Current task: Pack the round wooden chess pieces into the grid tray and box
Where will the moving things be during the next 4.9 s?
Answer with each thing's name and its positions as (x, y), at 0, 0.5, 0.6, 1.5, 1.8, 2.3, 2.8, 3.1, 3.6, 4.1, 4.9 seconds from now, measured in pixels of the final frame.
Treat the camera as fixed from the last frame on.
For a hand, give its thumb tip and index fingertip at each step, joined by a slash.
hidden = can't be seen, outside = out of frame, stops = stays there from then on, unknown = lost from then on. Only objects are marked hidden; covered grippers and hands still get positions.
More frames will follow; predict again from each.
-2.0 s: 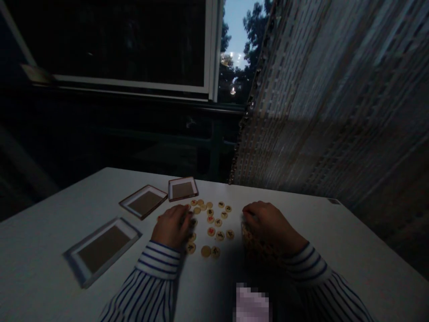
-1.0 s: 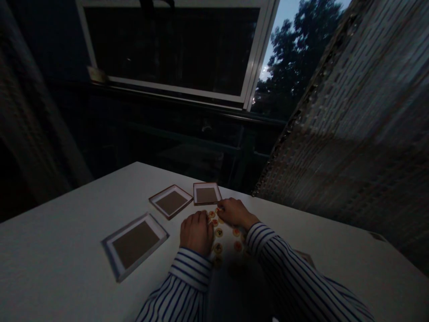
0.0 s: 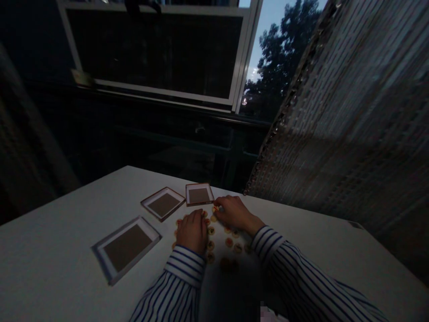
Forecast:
round wooden chess piece: (217, 208) (227, 219) (231, 221) (251, 229) (251, 229) (252, 234) (255, 236) stops
left hand: (203, 219)/(203, 211) (220, 222)/(222, 217) (225, 223)/(225, 219) (253, 229)/(251, 226) (252, 229)/(250, 225) (253, 233)/(249, 229) (256, 236)/(252, 231) (256, 236)/(254, 233) (259, 239)/(254, 235) (259, 237)/(253, 234) (258, 235)/(253, 233)
right hand: (216, 211)/(215, 206) (232, 224)/(227, 215) (235, 228)/(231, 218) (260, 239)/(254, 227) (268, 232)/(263, 224) (266, 229)/(259, 224) (263, 237)/(256, 233) (265, 238)/(257, 235) (265, 238)/(255, 235) (266, 239)/(257, 233) (261, 242)/(254, 231)

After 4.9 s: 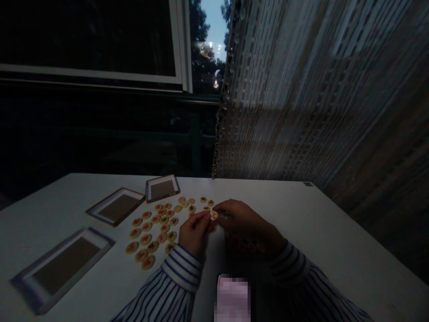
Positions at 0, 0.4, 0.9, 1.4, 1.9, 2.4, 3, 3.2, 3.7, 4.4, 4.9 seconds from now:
round wooden chess piece: (214, 216) (215, 216) (228, 210) (230, 214) (230, 215) stops
left hand: (213, 214)/(211, 214) (214, 216)/(212, 213) (213, 215)/(212, 216) (214, 216)/(212, 217) (214, 216)/(212, 217) (214, 216)/(212, 217) (214, 216)/(213, 217) (214, 216)/(213, 217) (215, 216)/(213, 217) (214, 218)/(212, 217) (218, 228)/(222, 226)
right hand: (216, 220)/(211, 211) (216, 222)/(213, 212) (229, 214)/(227, 209) (233, 217)/(232, 214) (232, 217)/(231, 216) (234, 218)/(232, 217) (234, 217)/(231, 217) (233, 218)/(230, 217) (234, 219)/(231, 218) (239, 199)/(236, 195) (239, 200)/(236, 197)

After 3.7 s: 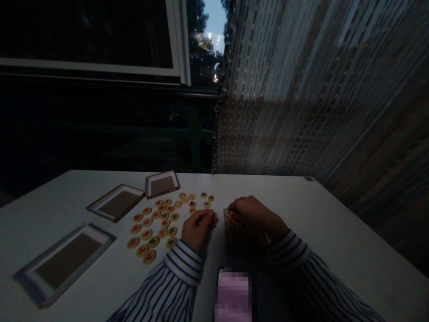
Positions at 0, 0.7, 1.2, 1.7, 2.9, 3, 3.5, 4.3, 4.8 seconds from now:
left hand: (215, 211)/(214, 212) (214, 213)/(213, 213) (219, 223)/(223, 221) (218, 224)/(221, 222) (140, 211)/(140, 206) (141, 212)/(142, 207) (145, 221)/(148, 211) (138, 215)/(141, 214) (141, 211)/(145, 209)
right hand: (235, 214)/(231, 213) (240, 194)/(236, 191) (240, 195)/(237, 192) (239, 194)/(235, 190) (226, 202)/(220, 197) (219, 203)/(214, 198) (172, 206)/(176, 208) (156, 217)/(159, 213) (152, 212)/(157, 210)

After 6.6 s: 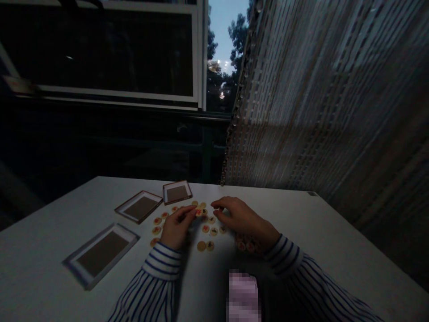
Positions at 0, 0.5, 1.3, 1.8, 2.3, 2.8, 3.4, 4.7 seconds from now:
round wooden chess piece with red character: (198, 213) (220, 212) (236, 221) stops
left hand: (197, 210)/(197, 208) (219, 211)/(218, 208) (236, 221)/(236, 219) (238, 223)/(239, 221) (240, 223)/(236, 217) stops
right hand: (216, 213)/(210, 206) (231, 209)/(225, 204) (242, 214)/(236, 211) (243, 221)/(237, 221) (242, 218)/(237, 217) (241, 220)/(237, 219) stops

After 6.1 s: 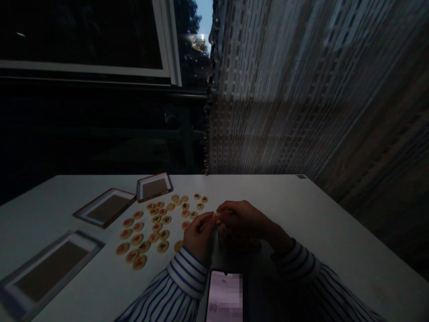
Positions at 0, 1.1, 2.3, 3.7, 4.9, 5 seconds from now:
round wooden chess piece with red character: (218, 217) (217, 216) (231, 212) stops
right hand: (222, 217)/(217, 214) (218, 220)/(216, 215) (235, 214)/(233, 212) stops

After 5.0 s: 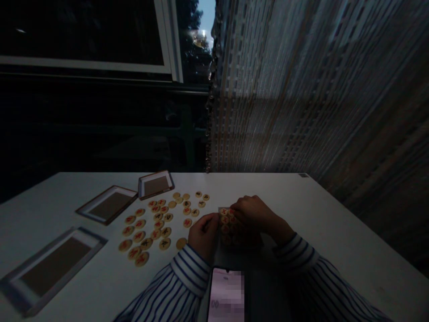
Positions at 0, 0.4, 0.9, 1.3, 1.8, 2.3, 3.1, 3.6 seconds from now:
left hand: (217, 216)/(221, 216) (218, 216)/(220, 216) (218, 216)/(221, 216) (217, 216)/(220, 216) (211, 214)/(212, 212) (205, 211)/(204, 212) (132, 209)/(134, 208) (133, 206)/(138, 200)
right hand: (235, 211)/(234, 212) (234, 212)/(235, 214) (235, 212)/(235, 213) (238, 207)/(237, 207) (243, 196)/(241, 196) (242, 199)/(239, 198) (227, 209)/(227, 214) (182, 202)/(183, 205)

